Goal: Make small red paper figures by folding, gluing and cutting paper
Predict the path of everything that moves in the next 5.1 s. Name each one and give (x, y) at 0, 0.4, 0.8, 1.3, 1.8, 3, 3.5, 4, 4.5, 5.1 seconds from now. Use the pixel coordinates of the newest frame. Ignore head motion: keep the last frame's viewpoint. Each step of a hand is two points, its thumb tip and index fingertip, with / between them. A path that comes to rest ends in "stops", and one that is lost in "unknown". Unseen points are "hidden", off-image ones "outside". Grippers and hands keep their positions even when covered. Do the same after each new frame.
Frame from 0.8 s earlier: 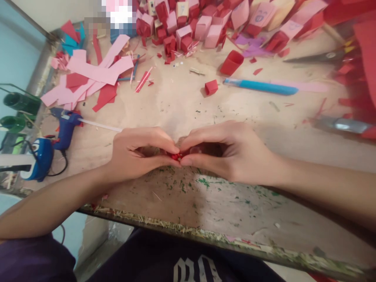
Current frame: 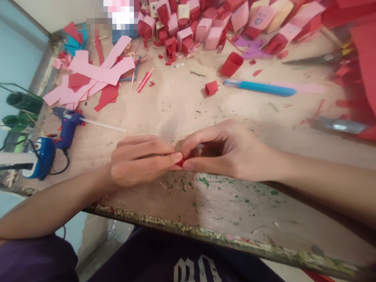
small pleated red paper strip: (180, 162) (183, 153) (176, 151) (175, 154) (177, 161) (179, 155) (182, 150) (184, 143) (178, 142) (180, 151)
left hand: (178, 164)/(181, 166) (178, 157)/(179, 158) (183, 158)/(174, 151) (183, 161)/(179, 154) (185, 171)/(174, 163) (178, 156)/(179, 154) (177, 152)/(180, 154) (181, 146)/(178, 145) (178, 140)/(175, 140) (177, 151)/(183, 149)
right hand: (181, 165)/(179, 164) (183, 162)/(179, 157) (183, 154)/(179, 156) (182, 154)/(177, 161) (183, 162)/(184, 171) (178, 158)/(181, 160) (176, 154)/(181, 158) (182, 147)/(185, 149) (188, 144)/(181, 150) (186, 146)/(186, 149)

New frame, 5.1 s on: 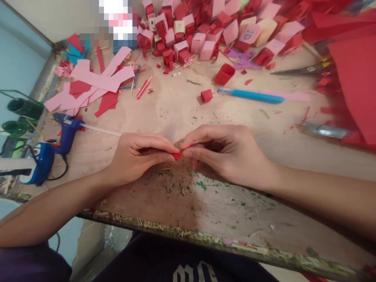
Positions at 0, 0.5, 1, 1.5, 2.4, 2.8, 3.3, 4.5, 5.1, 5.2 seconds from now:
small pleated red paper strip: (177, 155) (177, 160) (176, 164) (176, 168) (176, 163) (177, 159) (177, 154) (177, 162) (176, 183) (176, 185)
left hand: (174, 155)/(180, 153) (176, 162)/(182, 155) (175, 165)/(176, 158) (176, 169)/(178, 165) (174, 164)/(178, 161) (176, 159)/(177, 156) (174, 157)/(184, 151) (177, 163)/(179, 160) (174, 182)/(180, 183) (173, 184)/(180, 185)
right hand: (183, 151)/(183, 154) (177, 159)/(182, 158) (181, 163)/(186, 163) (181, 167)/(183, 171) (181, 162)/(181, 166) (179, 162)/(178, 164) (184, 156)/(177, 161) (183, 161)/(181, 170) (179, 185)/(185, 184) (179, 186)/(186, 187)

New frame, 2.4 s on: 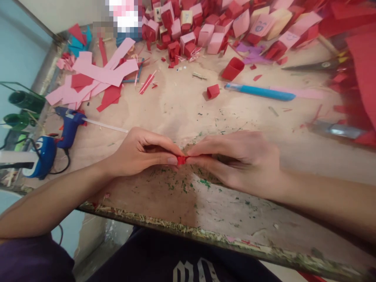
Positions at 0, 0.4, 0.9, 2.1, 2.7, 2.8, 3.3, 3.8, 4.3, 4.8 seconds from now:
small pleated red paper strip: (182, 160) (182, 156) (183, 151) (182, 160) (181, 181) (181, 182) (182, 190) (183, 159) (219, 137) (288, 137)
left hand: (179, 161)/(183, 158) (181, 156)/(182, 153) (179, 154)/(190, 148) (181, 160)/(184, 158) (178, 179)/(184, 181) (178, 181)/(185, 182) (180, 185)/(187, 193) (183, 160)/(181, 156) (188, 124)/(183, 122) (243, 72)/(258, 46)
right hand: (186, 159)/(186, 164) (185, 159)/(184, 161) (190, 153)/(182, 158) (189, 158)/(187, 167) (185, 183)/(190, 182) (184, 184)/(191, 184) (183, 188)/(189, 188) (186, 165)/(181, 153) (220, 139)/(222, 132) (300, 140)/(297, 130)

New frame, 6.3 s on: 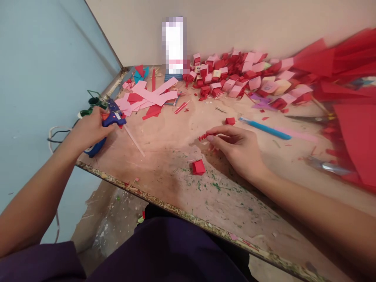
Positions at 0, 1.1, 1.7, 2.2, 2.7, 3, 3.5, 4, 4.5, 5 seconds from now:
small pleated red paper strip: (203, 137) (224, 165) hidden hidden (225, 152) (220, 153) (211, 155) (209, 152) (208, 152) (207, 155)
open red paper box: (198, 167) (198, 167) (205, 166) (206, 165) (208, 162) (207, 163) (204, 160) (202, 157) (202, 157) (202, 160)
blue hot glue gun: hidden (166, 114) (173, 129) (172, 133) stops
right hand: (207, 137)/(207, 137) (230, 163)/(222, 163) (209, 170)/(201, 161) (210, 174)/(211, 139) (209, 164)/(206, 174) (210, 165)/(205, 173) (210, 163)/(203, 170) (207, 156)/(204, 165) (208, 155)/(203, 161) (208, 160)/(205, 170)

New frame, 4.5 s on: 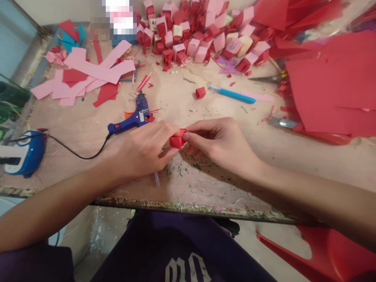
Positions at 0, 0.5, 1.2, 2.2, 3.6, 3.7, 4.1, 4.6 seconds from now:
small pleated red paper strip: (183, 132) (183, 135) (184, 140) (184, 134) (196, 134) (196, 136) (185, 116) (177, 103)
open red paper box: (177, 139) (178, 143) (179, 145) (177, 142) (187, 152) stops
left hand: (176, 142)/(177, 138) (178, 142)/(177, 138) (178, 147)/(178, 140) (176, 143)/(177, 136) (145, 132)/(134, 107) (138, 134)/(125, 108) (130, 119)/(131, 110) unknown
right hand: (183, 135)/(179, 143) (184, 141)/(183, 153) (189, 145)/(190, 158) (185, 142)/(187, 155) (207, 133)/(196, 135) (204, 131)/(196, 136) (190, 116)/(189, 120) (178, 107)/(179, 110)

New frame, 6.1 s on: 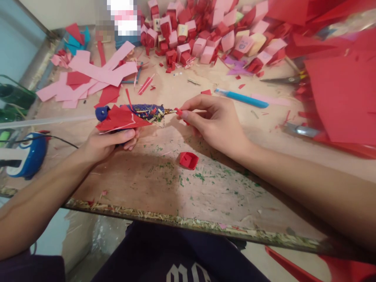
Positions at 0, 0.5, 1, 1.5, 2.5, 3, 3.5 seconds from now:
small pleated red paper strip: (179, 113) (180, 114) (182, 114) (202, 106) (193, 162) (190, 160) (190, 156)
blue hot glue gun: (129, 114) (130, 114) (133, 118) (98, 114) (106, 132) (111, 143) (111, 143)
left hand: (137, 130)/(135, 133) (138, 130)/(136, 134) (139, 130)/(134, 138) (112, 137)/(106, 124) unknown
right hand: (180, 113)/(180, 116) (179, 113)/(180, 117) (181, 111)/(183, 115) (205, 108)/(207, 108) (206, 171)/(206, 182) (202, 165)/(200, 176) (197, 170)/(203, 178)

